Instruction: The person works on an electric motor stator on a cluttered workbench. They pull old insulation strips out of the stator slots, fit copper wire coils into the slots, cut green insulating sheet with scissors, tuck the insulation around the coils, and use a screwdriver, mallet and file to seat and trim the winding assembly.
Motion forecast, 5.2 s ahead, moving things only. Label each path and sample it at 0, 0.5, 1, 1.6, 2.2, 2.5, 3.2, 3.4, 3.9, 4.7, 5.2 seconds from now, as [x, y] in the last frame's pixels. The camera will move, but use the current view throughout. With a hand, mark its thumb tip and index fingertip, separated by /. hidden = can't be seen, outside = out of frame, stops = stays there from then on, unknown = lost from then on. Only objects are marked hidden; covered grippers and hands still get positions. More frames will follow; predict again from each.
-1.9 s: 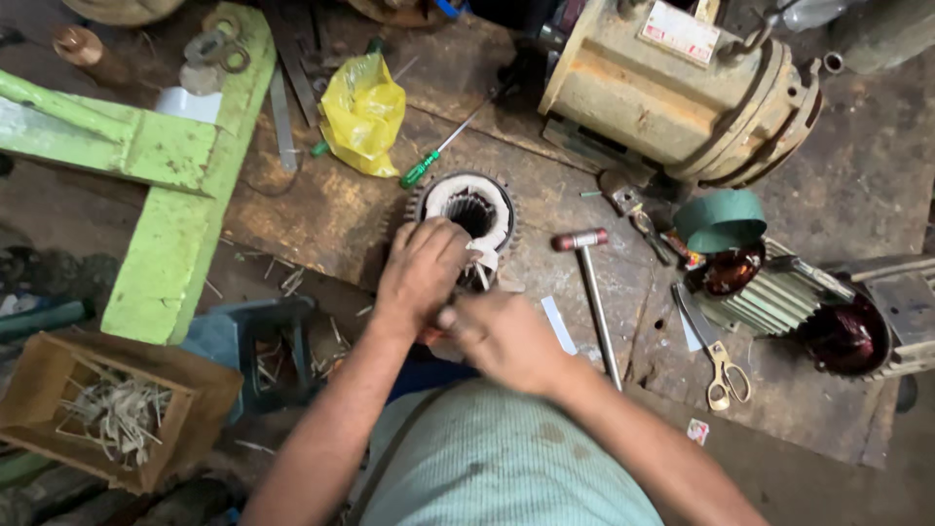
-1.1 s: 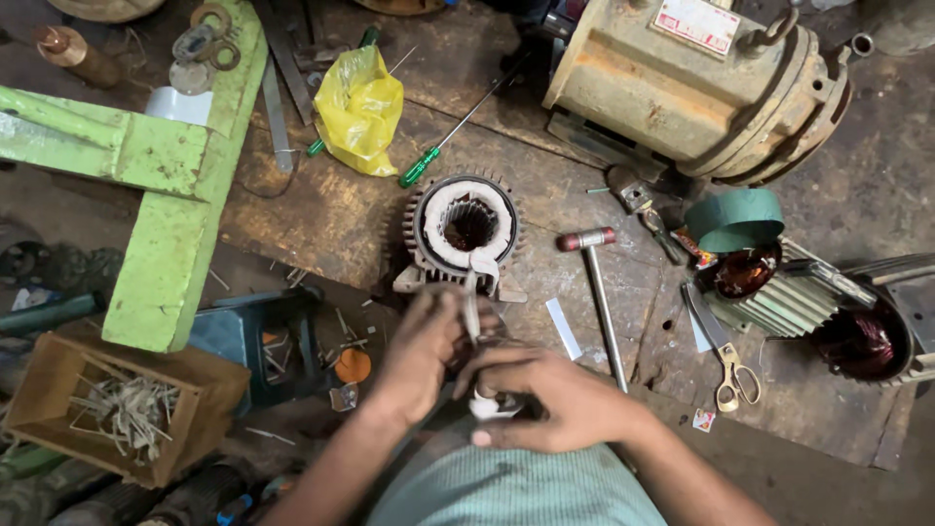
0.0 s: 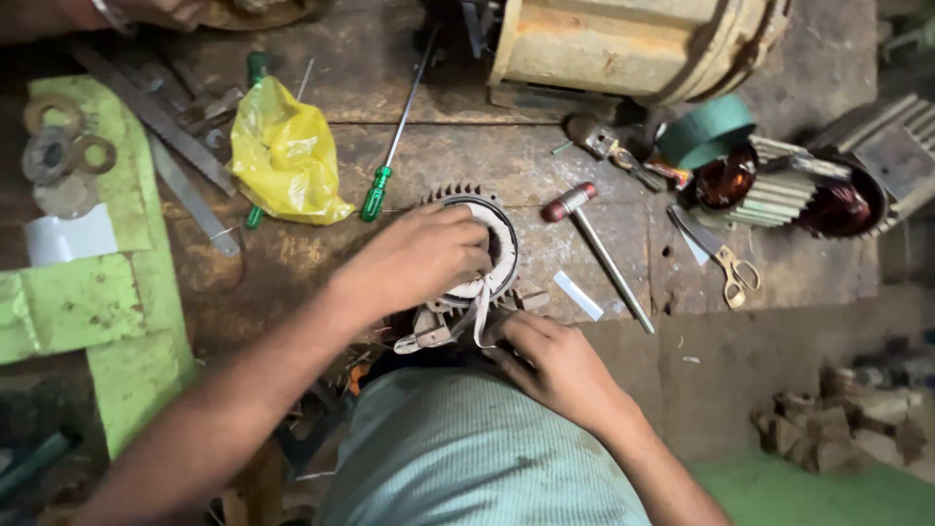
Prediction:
white cotton tape strip: [482, 310] [478, 310] [472, 305] [476, 309] [478, 303] [477, 301] [474, 304] [467, 309] [466, 309] [469, 302] [503, 274]
left hand: [464, 279]/[482, 267] [484, 271]/[483, 263] [473, 277]/[484, 259] [467, 276]/[471, 261] [478, 253]/[494, 249] [469, 254]/[493, 237] [469, 258]/[487, 253] [469, 261]/[475, 240] [468, 257]/[477, 249] [465, 232]/[456, 221] [459, 345]/[453, 320]
right hand: [495, 360]/[498, 340] [490, 364]/[497, 340] [473, 353]/[481, 335] [487, 356]/[500, 340] [504, 360]/[516, 344] [492, 356]/[501, 335] [510, 368]/[525, 355] [502, 364]/[519, 349] [517, 324]/[524, 303] [477, 241]/[458, 195] [500, 261]/[498, 247]

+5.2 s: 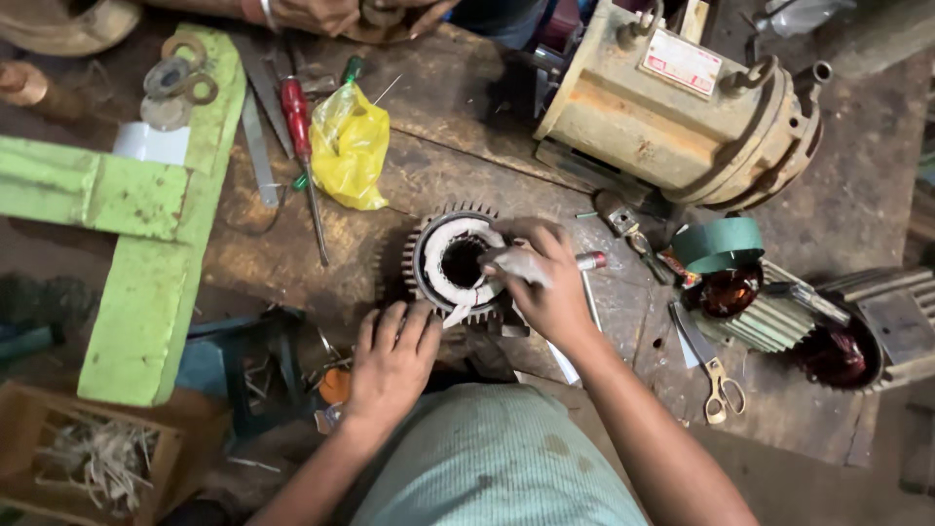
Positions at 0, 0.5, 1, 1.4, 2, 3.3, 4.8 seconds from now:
white cotton tape strip: [489, 285] [472, 297] [471, 313] [485, 335] [490, 303] [455, 328] [487, 299]
left hand: [430, 341]/[433, 316] [475, 359]/[450, 350] [476, 371]/[469, 376] [474, 355]/[463, 353] [474, 311]/[456, 287] [455, 324]/[443, 313] [474, 311]/[470, 292]
right hand: [491, 273]/[493, 259] [448, 211]/[444, 199] [449, 206]/[448, 198] [516, 384]/[497, 373] [497, 316]/[507, 286] [460, 338]/[461, 320] [538, 400]/[520, 372]

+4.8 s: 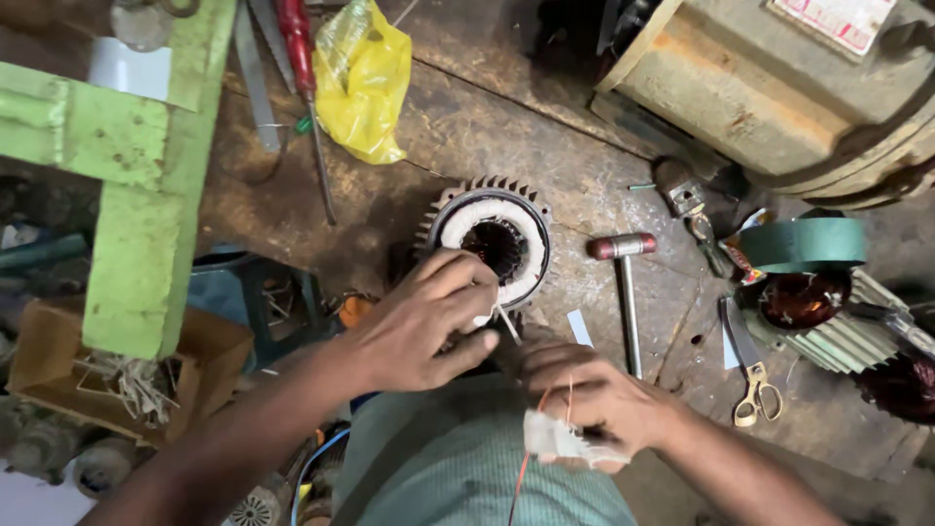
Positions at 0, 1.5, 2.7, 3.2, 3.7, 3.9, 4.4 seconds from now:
white cotton tape strip: [508, 324] [479, 314] [489, 315] [457, 355] [472, 321] [477, 319] [491, 306]
thin orange wire: [526, 460] hidden hidden hidden hidden hidden [375, 265]
left hand: [491, 340]/[489, 311] [472, 325]/[484, 336] [461, 366]/[473, 360] [458, 355]/[456, 344] [455, 345]/[454, 317] [456, 349]/[474, 316] [460, 324]/[468, 310]
right hand: [555, 462]/[538, 419] [552, 424]/[516, 408] [512, 328]/[496, 341] [594, 303]/[572, 302] [449, 358]/[472, 328] [460, 354]/[496, 325] [489, 358]/[508, 335]

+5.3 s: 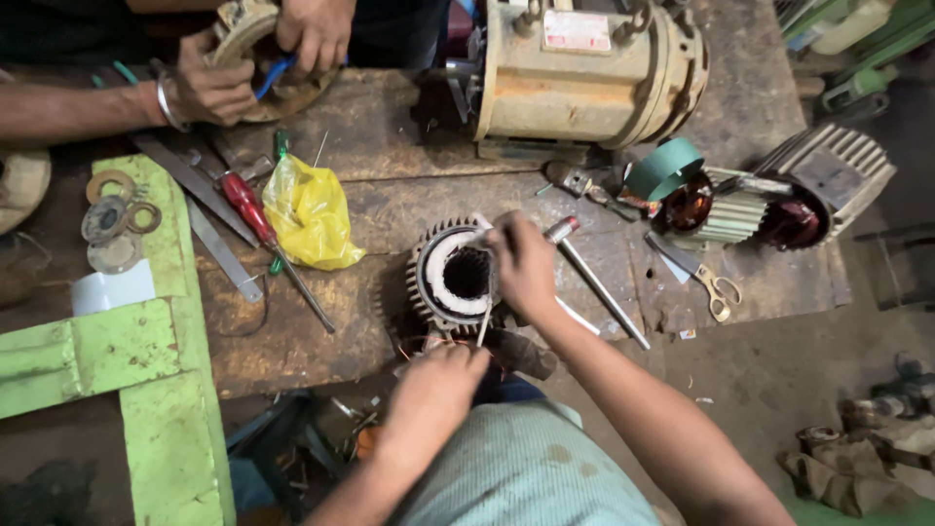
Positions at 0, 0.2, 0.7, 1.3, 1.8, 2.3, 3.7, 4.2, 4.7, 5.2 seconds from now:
white cotton tape strip: [486, 307] [486, 301] [494, 291] [494, 291] [494, 291] [494, 291] [501, 296] [499, 285] [521, 292] [527, 250]
brass-handled scissors: [703, 278] [703, 278] [703, 278] [703, 278] [703, 278] [703, 278] [703, 281] [648, 301] [559, 354] [538, 324]
left hand: [466, 371]/[474, 356] [477, 360]/[470, 356] [539, 354]/[537, 364] [738, 370]/[718, 384] [784, 400]/[762, 401] [799, 418]/[769, 420] [513, 333]/[494, 332] [514, 321]/[503, 318] [507, 332]/[492, 330] [488, 340]/[492, 310]
right hand: [487, 230]/[495, 230] [474, 233]/[487, 226] [599, 343]/[599, 335] [716, 425]/[732, 410] [759, 441]/[768, 435] [768, 448]/[783, 449] [717, 307]/[717, 290] [677, 351]/[662, 343] [623, 339]/[583, 393] [587, 314]/[573, 364]

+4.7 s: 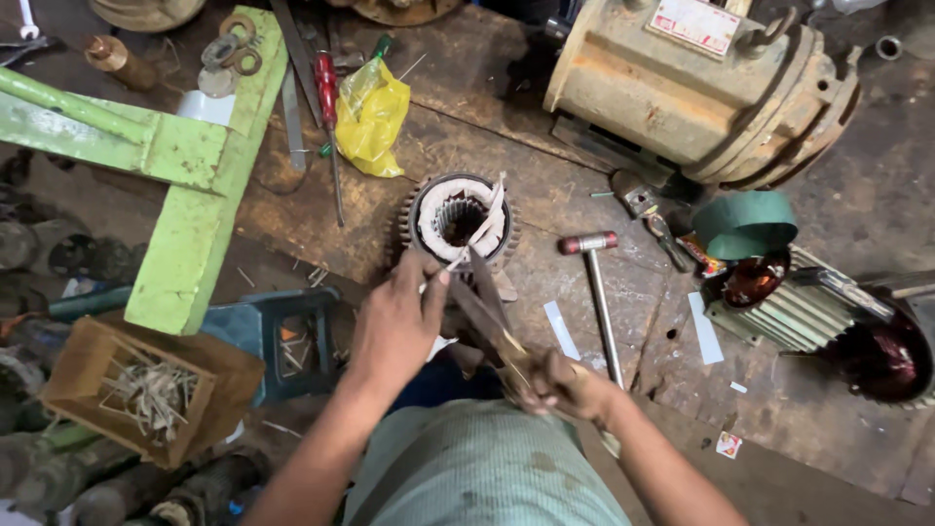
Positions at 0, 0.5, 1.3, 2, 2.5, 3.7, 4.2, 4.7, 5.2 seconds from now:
white cotton tape strip: [476, 245] [505, 211] [430, 251] [413, 247] [404, 299] [684, 294] stops
brass-handled scissors: [504, 339] [493, 297] [482, 294] [478, 297] hidden [707, 368] stops
red-headed mallet with steel handle: [599, 295] [599, 295] [599, 295] [599, 295] [599, 295] [596, 287] [607, 272] [617, 272] [639, 280]
left hand: [442, 274]/[432, 266] [421, 272]/[441, 248] [452, 261]/[429, 264] [448, 267]/[438, 259] [439, 305]/[434, 298] [446, 327]/[453, 255] [366, 289]/[376, 258] [344, 242]/[351, 218] [384, 198]/[392, 180]
right hand: [560, 350]/[504, 386] [538, 306]/[503, 350] [544, 298]/[489, 360] [526, 305]/[499, 360] [569, 383]/[599, 387] [579, 337]/[615, 301] [613, 294]/[645, 271] [616, 294]/[623, 248] [444, 263]/[465, 236]

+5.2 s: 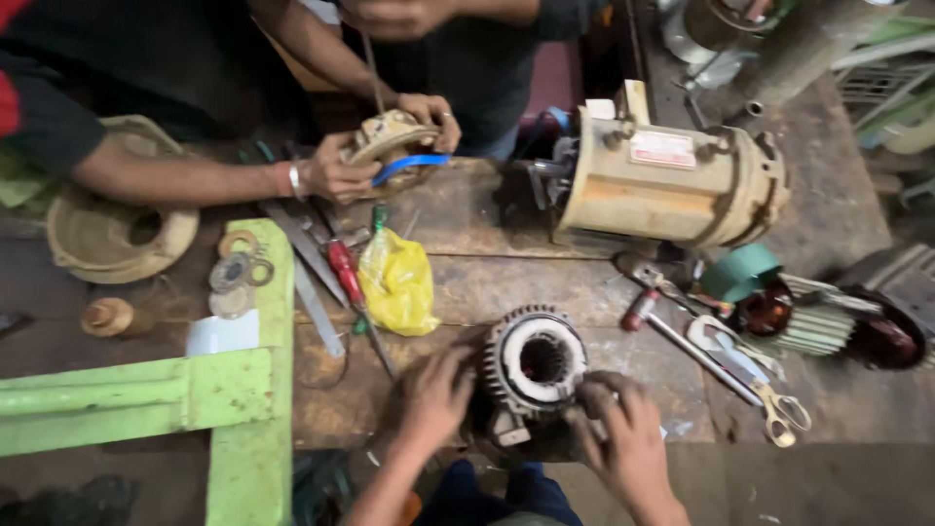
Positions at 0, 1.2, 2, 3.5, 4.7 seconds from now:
finned motor stator with white-taped winding: [532, 368] [514, 319] [493, 264] [509, 259] [552, 280]
dirty brown cloth: [526, 443] [526, 443] [517, 402] [538, 387] [546, 393]
left hand: [471, 366]/[465, 343] [528, 289]/[497, 247] [476, 208]/[448, 196] [509, 282]/[517, 251] [589, 232]/[543, 213]
right hand: [568, 412]/[580, 382] [546, 274]/[572, 259] [574, 411]/[570, 378] [569, 401]/[573, 342] [585, 404]/[595, 337]

